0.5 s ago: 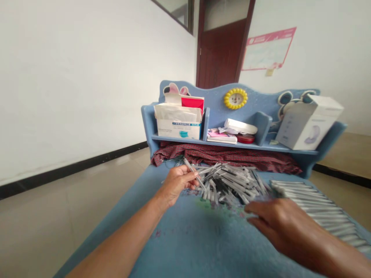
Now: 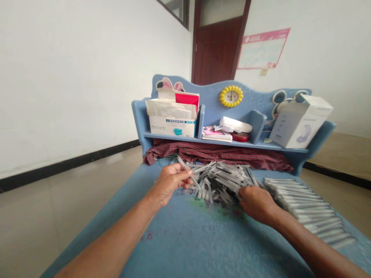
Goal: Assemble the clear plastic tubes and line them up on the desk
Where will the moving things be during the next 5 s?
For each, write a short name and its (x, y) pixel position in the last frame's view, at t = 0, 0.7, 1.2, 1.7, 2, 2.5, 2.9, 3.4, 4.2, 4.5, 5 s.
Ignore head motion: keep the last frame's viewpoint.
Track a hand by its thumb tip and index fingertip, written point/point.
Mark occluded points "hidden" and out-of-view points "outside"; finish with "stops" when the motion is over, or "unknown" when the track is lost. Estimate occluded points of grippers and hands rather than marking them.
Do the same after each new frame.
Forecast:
clear plastic pen tube: (189, 173) (193, 177) (194, 178) (195, 179) (197, 181) (196, 182) (196, 182) (199, 186) (208, 203) (204, 200) hidden
left hand: (194, 172)/(191, 174) (194, 172)/(193, 174) (197, 174)/(196, 177) (198, 175)/(196, 177) (199, 176)/(197, 178) (200, 179)/(198, 182) (202, 182)/(199, 184) (205, 184)/(202, 186) (207, 184)/(201, 197) unknown
right hand: (245, 199)/(244, 201) (210, 206)/(210, 205) (212, 206)/(212, 207) (211, 207)/(213, 205) (211, 209)/(213, 207) (204, 202)/(208, 205) (206, 200)/(209, 205) (209, 201)/(210, 206) (215, 199)/(205, 193) (207, 207)/(204, 203) (291, 179)/(285, 181)

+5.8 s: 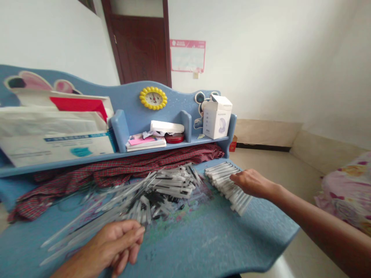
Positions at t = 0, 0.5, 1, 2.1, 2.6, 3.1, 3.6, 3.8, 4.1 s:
clear plastic pen tube: hidden hidden hidden hidden hidden hidden hidden (142, 223) (123, 219)
left hand: (148, 227)/(140, 246) (147, 235)/(139, 253) (141, 233)/(136, 246) (123, 227)/(129, 225) (117, 227)/(125, 222) (119, 227)/(127, 224) (123, 240)/(129, 237) (129, 239)/(135, 235) (124, 226)/(130, 218)
right hand: (241, 180)/(238, 184) (196, 208)/(198, 207) (189, 202)/(192, 202) (169, 217)/(172, 216) (180, 196)/(184, 203) (181, 200)/(186, 206) (178, 202)/(182, 207) (158, 216)/(161, 219) (181, 208)/(181, 212)

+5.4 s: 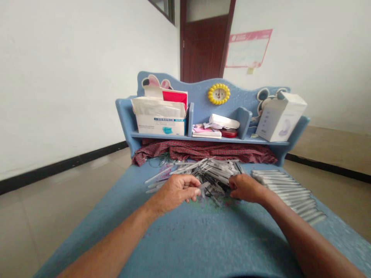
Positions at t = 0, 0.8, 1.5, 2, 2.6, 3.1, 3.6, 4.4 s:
clear plastic pen tube: (199, 188) (205, 195) (205, 199) (206, 201) (207, 206) (205, 197) stops
left hand: (200, 192)/(201, 190) (204, 201)/(206, 200) (203, 203)/(205, 205) (201, 205)/(205, 208) (202, 209)/(203, 217) (202, 201)/(204, 205) (203, 202)/(204, 206) (202, 199)/(204, 200)
right hand: (235, 194)/(233, 193) (219, 198)/(222, 201) (217, 204)/(222, 206) (217, 204)/(222, 207) (216, 211)/(220, 213) (214, 201)/(214, 198) (214, 200)/(214, 203) (212, 195)/(214, 199)

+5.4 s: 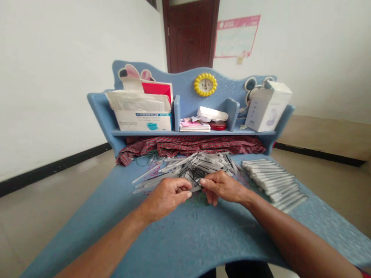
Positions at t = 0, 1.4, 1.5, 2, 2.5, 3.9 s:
clear plastic pen tube: (194, 189) (176, 182) (176, 180) (178, 178) (177, 175) (181, 177)
left hand: (191, 194)/(193, 195) (180, 172)/(176, 175) (181, 172)/(176, 174) (181, 170)/(177, 171) (176, 167)/(174, 168) (180, 173)/(176, 172)
right hand: (198, 183)/(205, 194) (224, 170)/(222, 171) (230, 167)/(227, 168) (227, 176)/(224, 174) (202, 203)/(200, 203) (196, 192)/(198, 198)

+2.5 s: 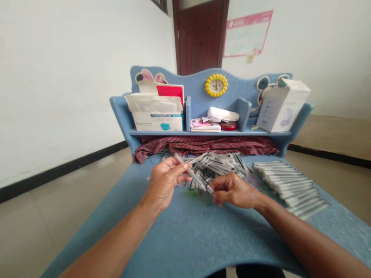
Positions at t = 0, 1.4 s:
right hand: (214, 201)/(213, 200) (208, 190)/(211, 196)

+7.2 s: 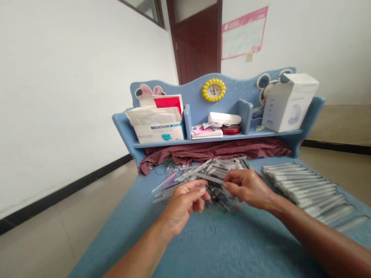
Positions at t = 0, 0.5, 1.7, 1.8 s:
clear plastic pen tube: (211, 178) (191, 182) (183, 181) (184, 181)
left hand: (206, 190)/(208, 185) (192, 180)/(192, 179) (188, 178)/(186, 182) (187, 178)/(186, 182)
right hand: (225, 185)/(226, 189) (224, 204)/(228, 205) (233, 201)/(235, 210) (233, 200)/(236, 208)

